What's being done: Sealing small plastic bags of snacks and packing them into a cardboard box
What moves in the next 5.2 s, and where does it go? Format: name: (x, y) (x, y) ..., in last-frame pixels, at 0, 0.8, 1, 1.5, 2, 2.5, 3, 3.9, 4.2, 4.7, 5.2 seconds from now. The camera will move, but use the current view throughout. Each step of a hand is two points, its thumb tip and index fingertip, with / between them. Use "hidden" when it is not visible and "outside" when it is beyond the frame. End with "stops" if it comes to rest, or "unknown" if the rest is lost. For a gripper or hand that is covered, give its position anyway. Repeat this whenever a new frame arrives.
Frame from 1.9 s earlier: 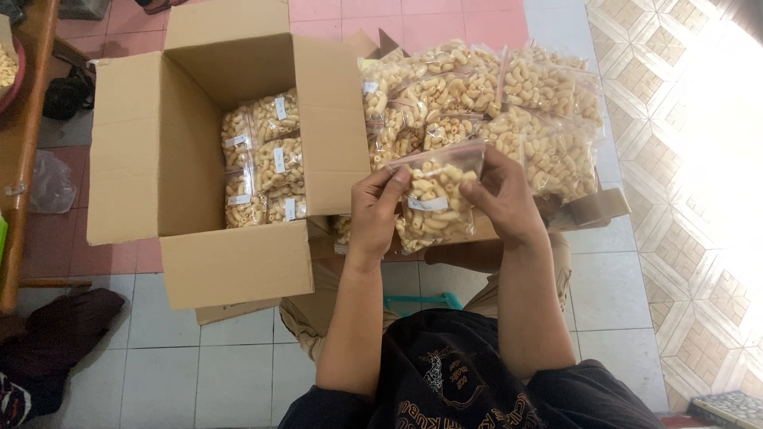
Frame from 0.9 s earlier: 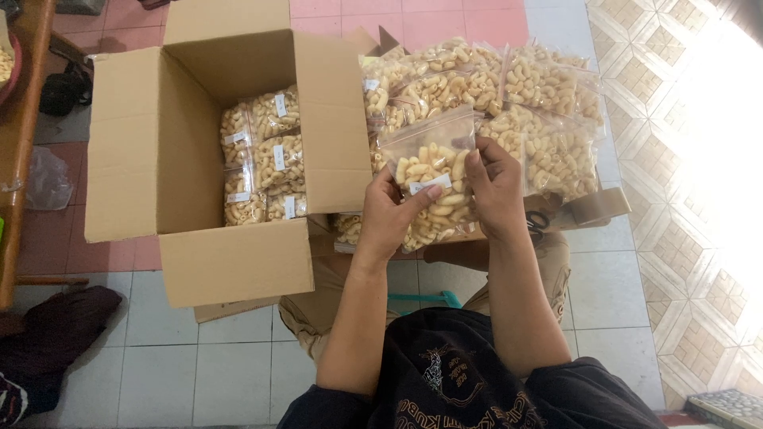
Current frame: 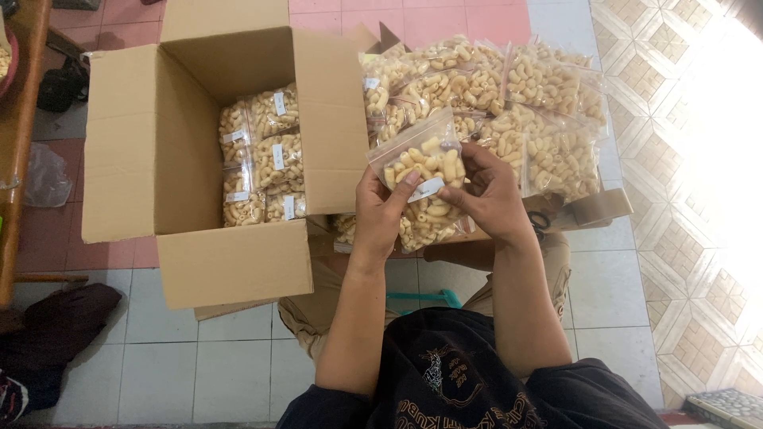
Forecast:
clear zip bag of macaroni snacks with white label: (423, 174) (430, 179) (432, 185) (435, 187) (429, 178) (432, 171) (437, 167) (427, 152) (427, 156) (431, 156) (426, 152)
left hand: (421, 177)/(412, 158) (414, 171)/(424, 170) (408, 172)/(423, 177) (415, 174)/(423, 163) (428, 182)/(423, 178) (430, 182)/(420, 163) (423, 178)/(416, 154) (430, 189)/(411, 151) (444, 203)/(421, 156) (440, 193)/(417, 153) (428, 186)/(412, 149)
right hand: (439, 194)/(446, 153) (449, 163)/(448, 152) (441, 161)/(441, 155) (450, 157)/(448, 162) (451, 160)/(445, 154) (452, 159)/(450, 153) (444, 167)/(452, 157) (455, 177)/(452, 146) (445, 179)/(447, 163) (450, 174)/(448, 152) (458, 161)/(453, 153)

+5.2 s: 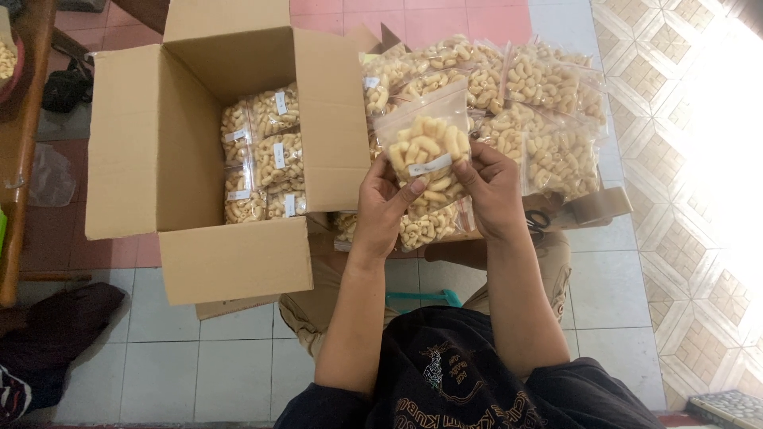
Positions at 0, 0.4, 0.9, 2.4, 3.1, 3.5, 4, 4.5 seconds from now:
clear zip bag of macaroni snacks with white label: (426, 150) (430, 153) (431, 165) (445, 188) (452, 183) (451, 184) stops
left hand: (427, 184)/(411, 147) (415, 173)/(416, 153) (420, 176)/(419, 161) (435, 173)/(430, 165) (418, 169)/(423, 168) (408, 167)/(420, 164) stops
right hand: (458, 159)/(452, 151) (442, 169)/(444, 157) (440, 181)/(443, 161) (450, 168)/(454, 166) (491, 151)/(476, 161) (497, 149)/(479, 156) (490, 144)/(483, 149) (477, 151)/(474, 152)

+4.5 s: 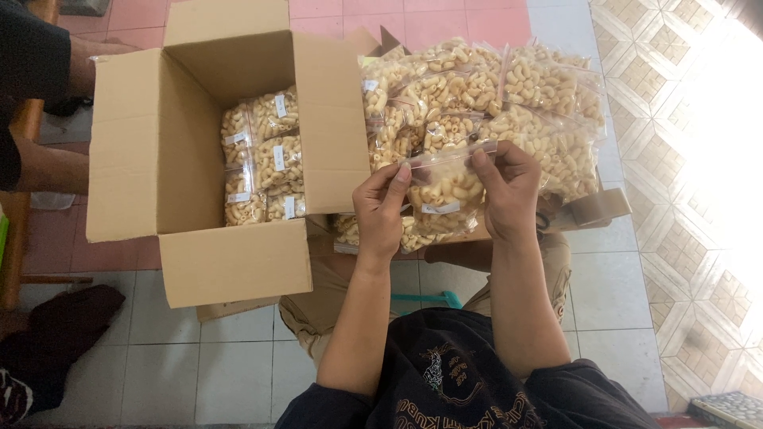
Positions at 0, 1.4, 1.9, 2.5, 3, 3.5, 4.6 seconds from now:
clear zip bag of macaroni snacks with white label: (445, 189) (444, 184) (442, 187) (437, 194) (436, 196) (427, 190) (404, 158)
left hand: (407, 169)/(417, 162) (423, 174)/(420, 156) (429, 178)/(429, 173) (424, 178)/(425, 175) (423, 177)/(425, 174) (407, 169)/(410, 168) (415, 181)/(392, 149)
right hand: (476, 153)/(473, 154) (492, 149)/(475, 153) (486, 150)/(469, 156) (479, 154)/(468, 157) (475, 153)/(471, 153) (446, 184)/(447, 155) (421, 213)/(422, 174)

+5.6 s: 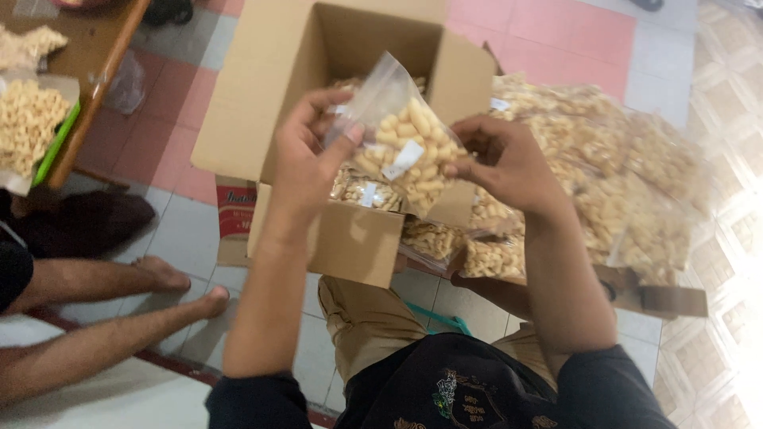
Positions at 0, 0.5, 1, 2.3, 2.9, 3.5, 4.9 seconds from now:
clear zip bag of macaroni snacks with white label: (399, 141) (340, 142) (344, 192) (353, 196) (355, 191) (355, 191) (361, 187)
left hand: (362, 130)/(348, 94) (289, 148)/(294, 106) (307, 194)/(313, 147) (328, 182)/(329, 164) (330, 196)/(346, 154) (332, 194)/(347, 157) (371, 174)/(388, 133)
right hand: (441, 175)/(448, 136) (371, 157)/(355, 109) (380, 181)/(365, 156) (378, 179)/(383, 182) (383, 142)/(370, 123) (387, 136)/(357, 118) (391, 148)/(378, 144)

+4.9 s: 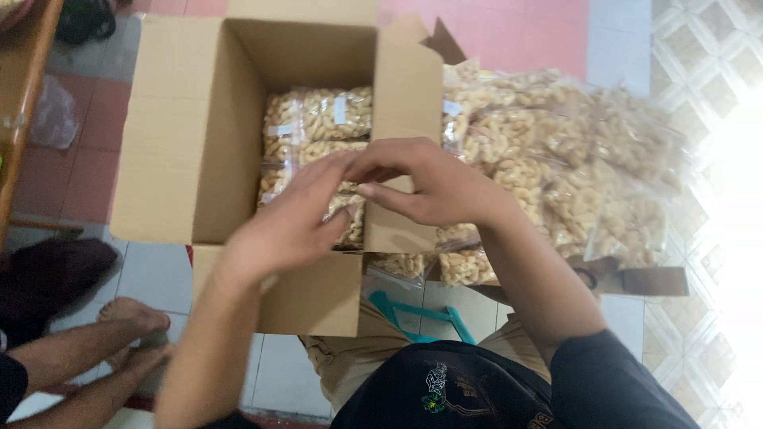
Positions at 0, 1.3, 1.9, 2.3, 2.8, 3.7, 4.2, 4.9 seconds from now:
clear zip bag of macaroni snacks with white label: (515, 185) (523, 186) (529, 202) (534, 227) (545, 253) (537, 263) (553, 280) (547, 281)
left hand: (347, 211)/(360, 160) (514, 253)/(511, 209) (519, 223)/(497, 188) (506, 219)/(523, 216) (515, 223)/(523, 223) (516, 237)/(514, 233) (526, 253)/(515, 248) (533, 258)/(528, 257)
right hand: (365, 186)/(350, 182) (508, 207)/(520, 197) (517, 241)/(533, 210) (563, 222)/(563, 202) (566, 230)/(556, 229) (562, 239)/(566, 238) (596, 275)/(560, 238) (535, 259)/(538, 256)

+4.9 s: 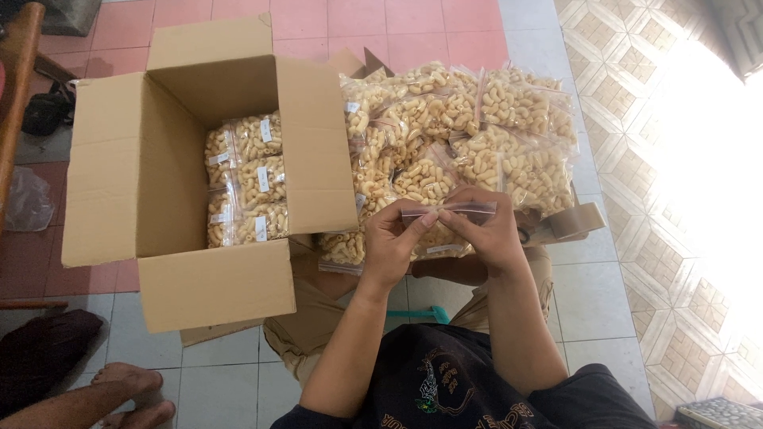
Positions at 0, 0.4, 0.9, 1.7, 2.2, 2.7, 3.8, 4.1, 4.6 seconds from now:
clear zip bag of macaroni snacks with white label: (444, 230) (438, 224) (435, 227) (438, 224) (439, 217) (440, 205) (416, 185) (414, 180) (418, 187)
left hand: (436, 216)/(433, 216) (427, 212)/(425, 219) (408, 203)/(421, 208) (398, 198)/(412, 199) (391, 193)/(406, 195) (435, 218)/(429, 202) (424, 215)/(404, 187) (426, 215)/(407, 184) (425, 216)/(413, 193)
right hand: (439, 217)/(445, 215) (458, 203)/(466, 204) (475, 193)/(471, 198) (477, 188)/(482, 193) (445, 224)/(445, 198) (440, 206)/(450, 179) (430, 239)/(438, 212) (428, 236)/(447, 219) (440, 218)/(443, 213)

